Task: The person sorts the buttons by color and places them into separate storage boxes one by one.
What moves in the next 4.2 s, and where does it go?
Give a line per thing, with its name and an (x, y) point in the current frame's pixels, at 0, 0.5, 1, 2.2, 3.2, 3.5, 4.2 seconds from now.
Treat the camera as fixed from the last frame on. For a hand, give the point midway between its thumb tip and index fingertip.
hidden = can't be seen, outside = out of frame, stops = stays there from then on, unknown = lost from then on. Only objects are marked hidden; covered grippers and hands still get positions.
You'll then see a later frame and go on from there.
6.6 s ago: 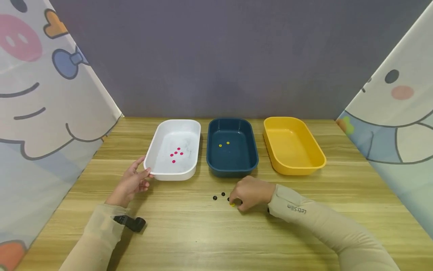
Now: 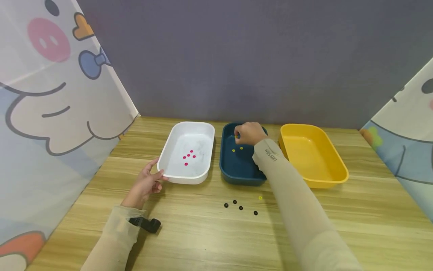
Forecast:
right hand: (237, 138) (235, 142) (236, 137) (252, 170) (269, 206) (265, 204) (263, 202)

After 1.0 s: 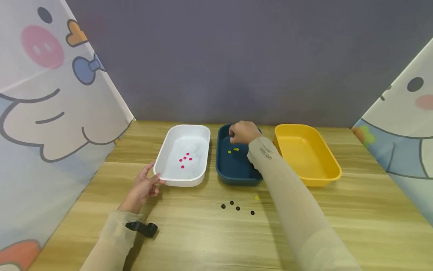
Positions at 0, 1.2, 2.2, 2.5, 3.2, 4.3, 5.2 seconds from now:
right hand: (231, 138) (247, 170) (265, 205) (261, 204) (259, 202) (264, 204) (263, 204)

